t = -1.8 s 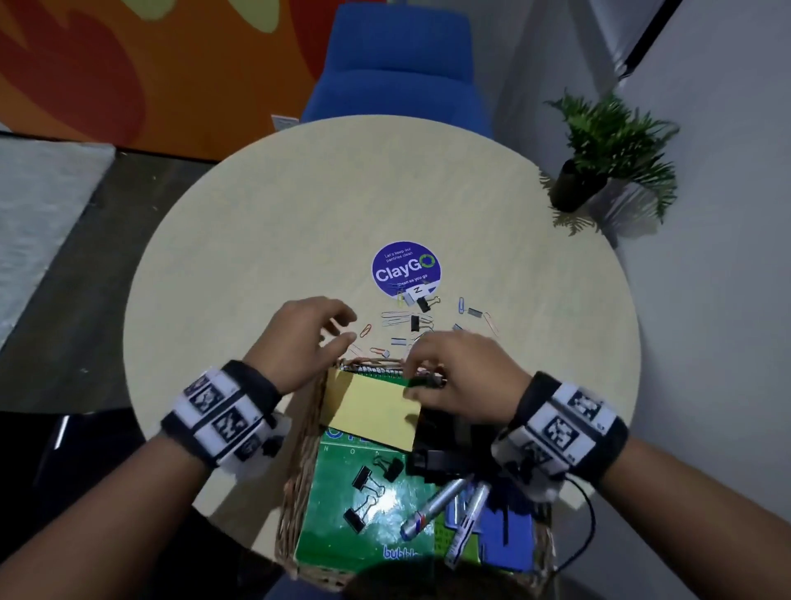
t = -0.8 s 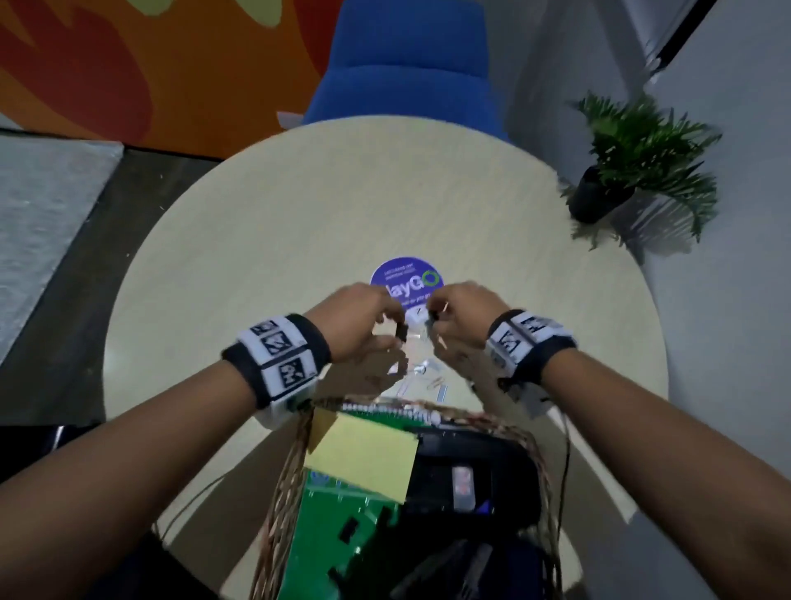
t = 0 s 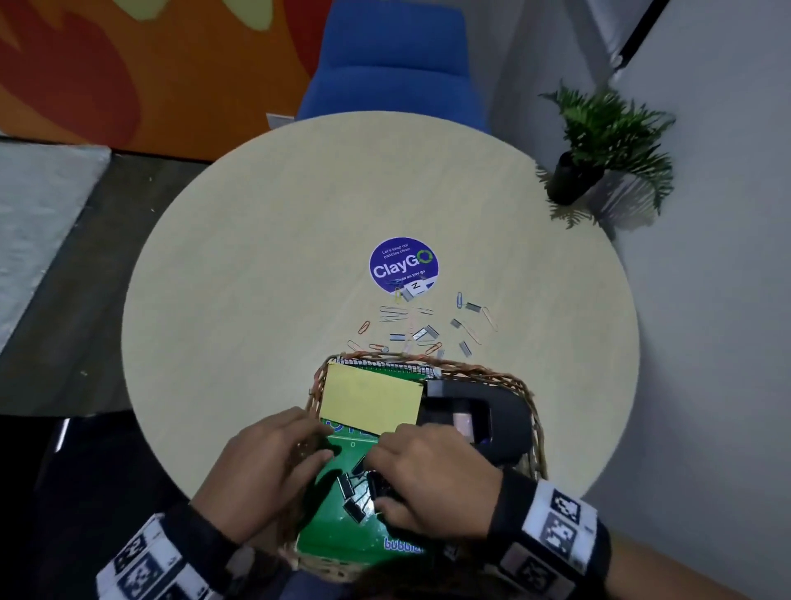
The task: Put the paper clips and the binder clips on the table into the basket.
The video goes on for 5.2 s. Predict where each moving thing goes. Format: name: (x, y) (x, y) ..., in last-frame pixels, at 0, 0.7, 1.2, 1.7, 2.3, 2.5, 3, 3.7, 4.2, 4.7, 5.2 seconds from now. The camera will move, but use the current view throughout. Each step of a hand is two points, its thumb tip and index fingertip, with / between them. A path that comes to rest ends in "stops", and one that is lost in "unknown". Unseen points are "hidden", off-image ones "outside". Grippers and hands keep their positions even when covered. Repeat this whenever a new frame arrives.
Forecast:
small silver clip: (431, 332) hidden hidden (388, 320) hidden hidden hidden hidden hidden hidden hidden
small silver clip: (465, 349) (465, 349) (465, 349) (465, 349) (465, 349) (465, 349) (465, 349) (459, 318) (454, 296) (406, 445) hidden
left hand: (334, 460)/(336, 443) (433, 315)/(428, 316) (434, 320)/(428, 321) (382, 329)/(382, 326) (334, 433)/(343, 417) (317, 364)/(322, 359) (377, 338)/(381, 337) (373, 306)/(374, 308) (347, 349)/(350, 353) (366, 432)/(365, 410) (389, 316)/(382, 317)
right hand: (379, 503)/(378, 469) (466, 347)/(478, 342) (466, 346)/(478, 338) (458, 324)/(469, 323) (393, 508)/(397, 479) (379, 503)/(385, 485) (465, 337)/(450, 338) (439, 347)/(440, 347) (462, 303)/(461, 307) (419, 445)/(419, 449) (476, 326)/(473, 317)

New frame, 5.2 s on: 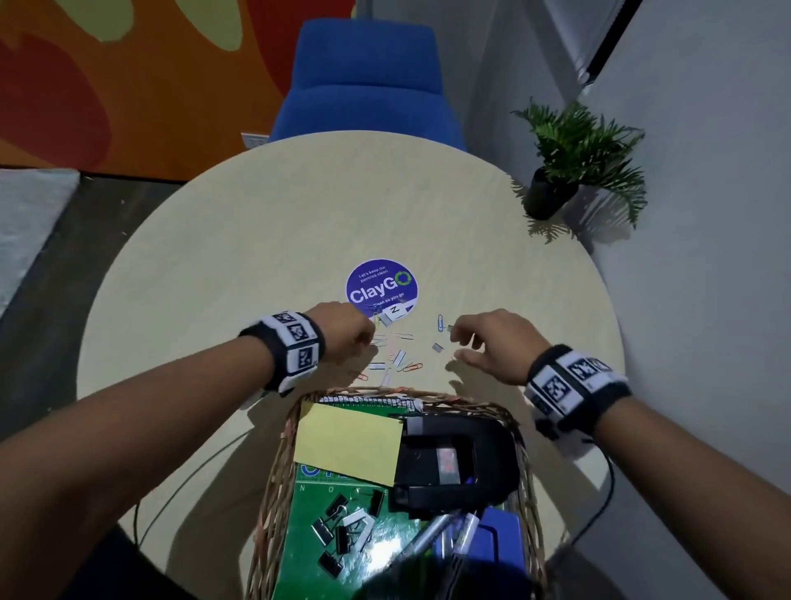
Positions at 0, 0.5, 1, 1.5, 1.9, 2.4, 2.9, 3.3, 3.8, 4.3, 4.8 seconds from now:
small silver clip: (452, 329) (452, 329) (452, 329) (452, 329) (453, 328) (453, 328) (461, 313) (482, 313) (460, 365) hidden hidden
small silver clip: (399, 358) (399, 358) (399, 358) (399, 358) (399, 358) (399, 358) (402, 348) (404, 341) (407, 330) (317, 502) hidden
left hand: (366, 345)/(359, 347) (382, 347)/(374, 352) (343, 390)/(354, 384) (335, 511)/(350, 473) (299, 417)/(307, 402) (386, 325)/(381, 325) (409, 342)/(398, 349) (404, 357)/(405, 359) (400, 331)/(400, 328) (323, 511)/(328, 502) (273, 559)/(279, 508)
right hand: (456, 354)/(453, 344) (431, 345)/(435, 339) (446, 331)/(444, 333) (389, 436)/(378, 438) (440, 363)/(430, 359) (453, 327)/(458, 326) (464, 314)/(465, 315) (483, 316)/(485, 318) (468, 370)/(463, 372) (401, 355)/(395, 348) (382, 317)/(389, 306)

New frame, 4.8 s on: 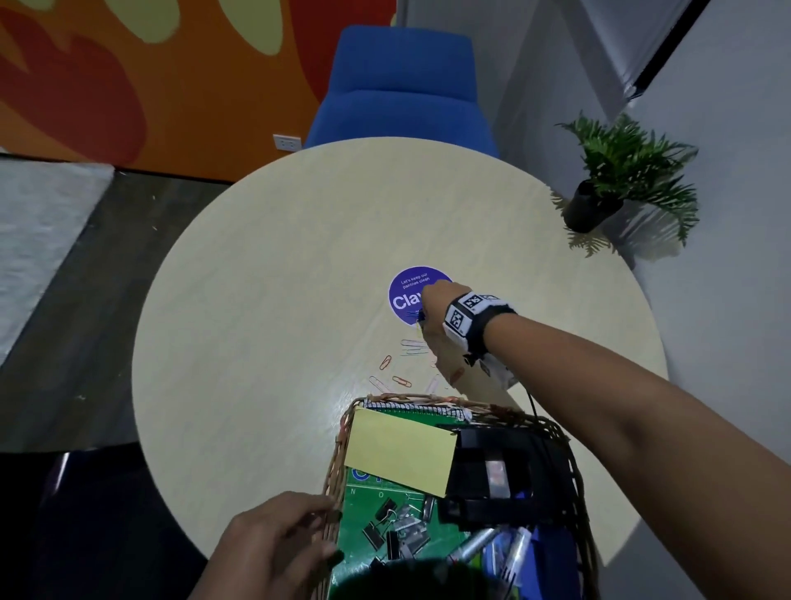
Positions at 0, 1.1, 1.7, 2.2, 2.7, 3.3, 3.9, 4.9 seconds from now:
red paper clip: (402, 381) (402, 381) (402, 381) (402, 381) (402, 381) (401, 421) (399, 481) hidden
pink paper clip: (518, 351) (518, 351) (510, 345) (464, 396) hidden hidden hidden hidden
pale pink paper clip: (378, 385) hidden (363, 364) hidden hidden hidden hidden hidden
left hand: (346, 563)/(350, 513) (376, 387)/(384, 383) (344, 351)/(344, 350) (385, 441)/(392, 441) (390, 375)/(391, 363) (402, 349)/(400, 350) (393, 481)/(398, 482) (395, 364)/(381, 353)
right hand: (426, 325)/(434, 314) (483, 415)/(491, 397) (507, 354)/(520, 352) (483, 396)/(475, 399) (482, 371)/(475, 361) (464, 359)/(473, 368) (445, 406)/(437, 409) (495, 363)/(506, 358)

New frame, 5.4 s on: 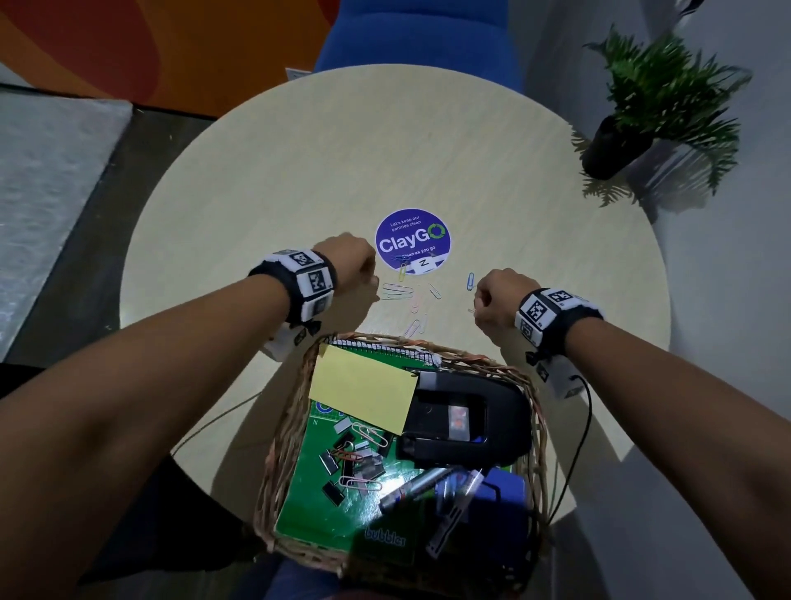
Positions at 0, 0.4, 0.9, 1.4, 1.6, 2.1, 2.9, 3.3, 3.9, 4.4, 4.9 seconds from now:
lavender paper clip: (397, 296) (397, 296) (397, 296) (397, 296) (390, 291) (372, 279) hidden hidden hidden hidden hidden
left hand: (374, 277)/(363, 279) (357, 398)/(357, 392) (310, 308)/(313, 305) (387, 303)/(386, 296) (385, 299)/(386, 293) (360, 271)/(348, 278) (331, 408)/(331, 398) (370, 297)/(373, 295) (420, 332)/(402, 315) (399, 312)/(394, 315) (390, 284)/(379, 283)
right hand: (483, 312)/(488, 317) (451, 302)/(446, 300) (384, 374)/(371, 370) (476, 287)/(468, 289) (478, 287)/(472, 288) (496, 276)/(491, 282) (443, 325)/(434, 321) (454, 307)/(441, 307) (439, 316)/(443, 321) (502, 308)/(501, 315) (459, 340)/(460, 344)

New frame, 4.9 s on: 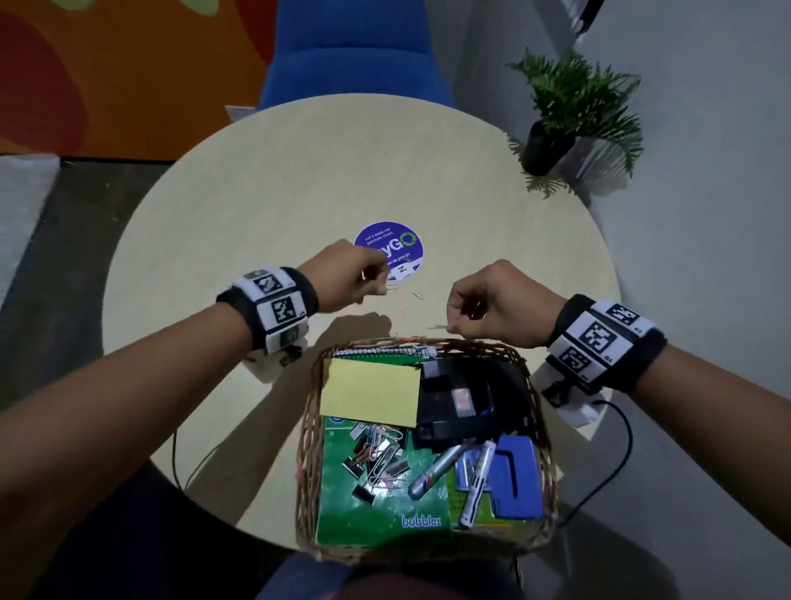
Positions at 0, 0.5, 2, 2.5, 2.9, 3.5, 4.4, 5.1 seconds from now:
pale pink paper clip: (384, 288) (384, 288) (362, 307) hidden hidden hidden hidden hidden
left hand: (384, 289)/(375, 289) (343, 359)/(350, 366) (346, 317)/(341, 315) (338, 428)/(346, 428) (298, 316)/(298, 313) (375, 268)/(379, 256) (361, 346)/(364, 347) (375, 275)/(384, 271)
right hand: (457, 326)/(459, 328) (393, 417)/(384, 422) (431, 280)/(439, 279) (408, 370)/(419, 374) (385, 414)/(384, 415) (410, 294)/(403, 297) (419, 284)/(412, 285) (397, 451)/(384, 455)

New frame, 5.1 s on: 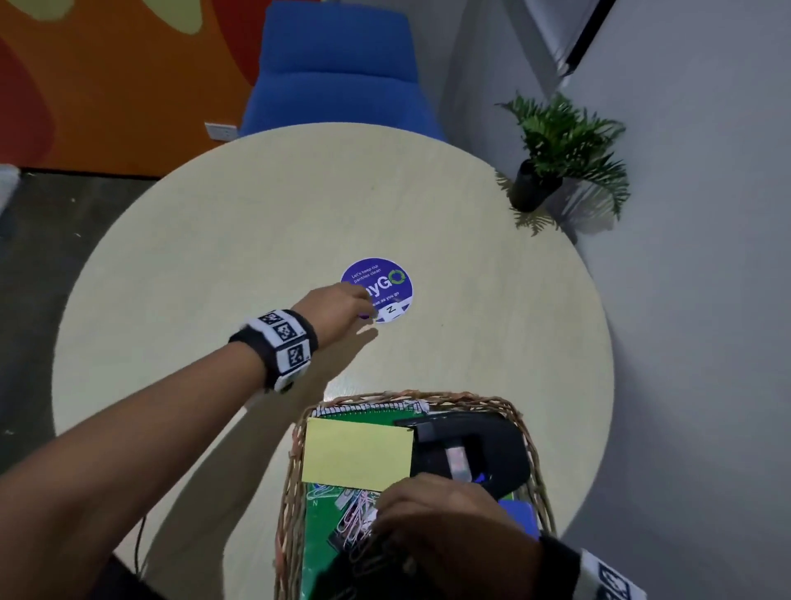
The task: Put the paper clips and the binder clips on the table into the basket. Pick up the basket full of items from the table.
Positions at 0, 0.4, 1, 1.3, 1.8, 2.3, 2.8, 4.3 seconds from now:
wicker basket of stationery: (414, 501) (414, 501) (414, 501) (418, 498) (418, 492) (409, 461) (406, 451) (536, 302)
left hand: (362, 321)/(372, 315) (362, 326)/(359, 330) (272, 393)/(277, 392) (355, 549)/(372, 537) outside (356, 569)/(350, 541) (324, 429)/(342, 437) (509, 305)/(529, 277)
right hand: (390, 541)/(375, 543) (448, 526)/(433, 508) (492, 486)/(477, 469) (478, 424)/(462, 407) (450, 400)/(439, 405) (492, 402)/(467, 397) (503, 488)/(493, 455) (616, 322)/(617, 301)

